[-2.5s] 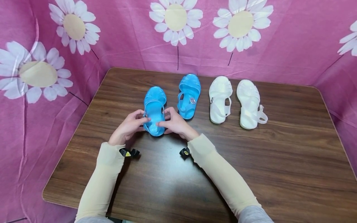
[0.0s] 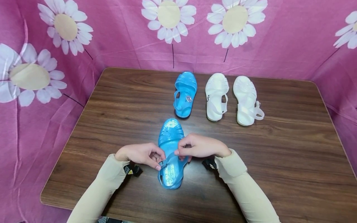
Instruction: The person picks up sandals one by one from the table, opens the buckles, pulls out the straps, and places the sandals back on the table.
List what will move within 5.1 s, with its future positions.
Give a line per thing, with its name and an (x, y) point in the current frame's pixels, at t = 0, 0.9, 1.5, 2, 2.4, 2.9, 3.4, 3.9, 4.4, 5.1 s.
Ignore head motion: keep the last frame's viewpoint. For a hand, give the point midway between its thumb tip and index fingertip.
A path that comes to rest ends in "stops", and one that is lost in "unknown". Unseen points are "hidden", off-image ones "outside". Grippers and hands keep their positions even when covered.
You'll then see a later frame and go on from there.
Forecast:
blue jelly sandal: (172, 153) (187, 154) (194, 148) stops
left hand: (163, 170) (180, 168) (187, 161) (186, 159) (187, 158) (186, 159) stops
right hand: (183, 158) (203, 163) (210, 158) (209, 153) (203, 147) (194, 150) (187, 156) stops

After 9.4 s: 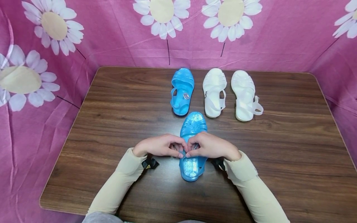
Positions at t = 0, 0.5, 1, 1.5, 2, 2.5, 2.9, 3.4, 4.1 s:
right hand: (191, 157) (191, 156) (191, 156) (191, 155) (191, 154) (191, 154) (191, 154) (191, 154) (195, 150)

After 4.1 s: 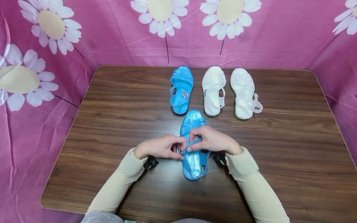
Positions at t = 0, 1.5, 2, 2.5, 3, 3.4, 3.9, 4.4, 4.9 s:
blue jelly sandal: (194, 145) (194, 145) (194, 146) (194, 146) (194, 145) (194, 145) (193, 144) (191, 144) (182, 141)
left hand: (186, 158) (185, 156) (184, 149) (182, 133) (186, 135) (187, 134) (185, 132) (182, 130) (173, 125)
right hand: (194, 149) (191, 143) (194, 140) (207, 126) (208, 128) (207, 129) (207, 127) (205, 125) (198, 122)

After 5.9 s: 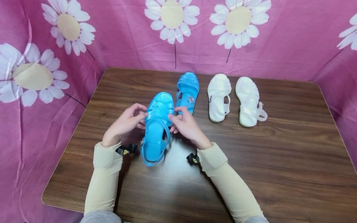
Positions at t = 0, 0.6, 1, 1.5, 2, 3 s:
blue jelly sandal: (157, 127) (153, 120) (156, 114) (157, 115) (157, 111) (161, 96)
left hand: (149, 113) (144, 106) (146, 105) (148, 113) (150, 113) (150, 104)
right hand: (174, 112) (164, 117) (166, 115) (165, 124) (164, 124) (163, 117)

